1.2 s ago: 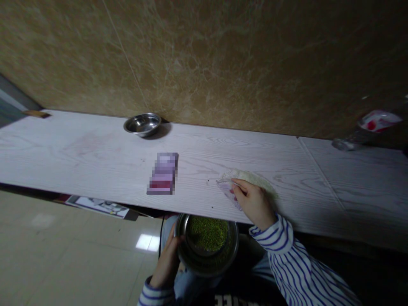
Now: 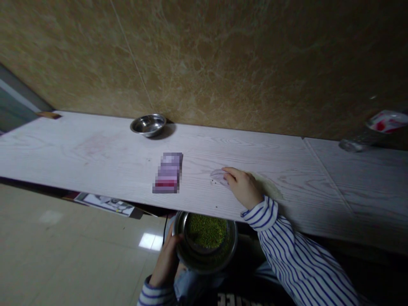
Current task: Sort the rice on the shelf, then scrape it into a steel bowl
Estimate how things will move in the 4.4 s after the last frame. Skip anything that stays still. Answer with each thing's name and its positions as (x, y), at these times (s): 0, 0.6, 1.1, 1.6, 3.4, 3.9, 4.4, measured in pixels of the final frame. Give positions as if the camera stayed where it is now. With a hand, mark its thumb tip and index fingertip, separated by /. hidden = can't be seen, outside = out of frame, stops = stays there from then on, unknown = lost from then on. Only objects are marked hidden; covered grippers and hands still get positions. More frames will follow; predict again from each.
steel bowl of green mung beans: (205, 238) (199, 237) (198, 238) (184, 238) hidden hidden (237, 248)
clear plastic protractor: (221, 178) (209, 191) (204, 182) (189, 208) (255, 182) (259, 191) (251, 182)
pile of white rice: (265, 184) (265, 184) (265, 184) (265, 184) (247, 186) (246, 185) (244, 189)
left hand: (180, 231)/(181, 213) (175, 231)/(177, 211) (172, 235)/(175, 215) (159, 240)/(162, 218) unknown
right hand: (226, 175)/(219, 171) (214, 186)/(206, 185) (208, 179)/(200, 177) (190, 201)/(181, 203) (263, 182)/(254, 174) (266, 190)/(256, 182) (260, 180)/(251, 173)

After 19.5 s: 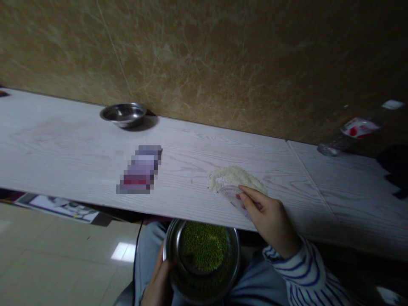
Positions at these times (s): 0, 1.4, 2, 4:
steel bowl of green mung beans: (202, 257) (200, 257) (197, 255) (193, 256)
clear plastic protractor: (235, 197) (223, 195) (228, 190) (205, 215)
pile of white rice: (235, 178) (236, 179) (233, 176) (241, 185)
left hand: (173, 252)/(173, 234) (172, 252)/(171, 231) (168, 252)/(168, 232) (160, 261)/(160, 234)
right hand: (242, 195)/(235, 188) (232, 192)/(224, 186) (233, 187)/(226, 181) (214, 209)/(204, 204)

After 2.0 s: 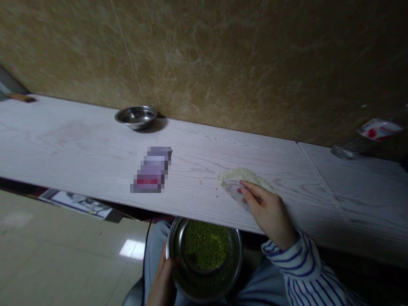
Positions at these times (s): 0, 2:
clear plastic protractor: (237, 192) (215, 216)
pile of white rice: (242, 178) (251, 188)
left hand: (177, 251)/(176, 231) (171, 259)/(170, 233)
right hand: (242, 189)/(235, 182) (224, 210)/(214, 205)

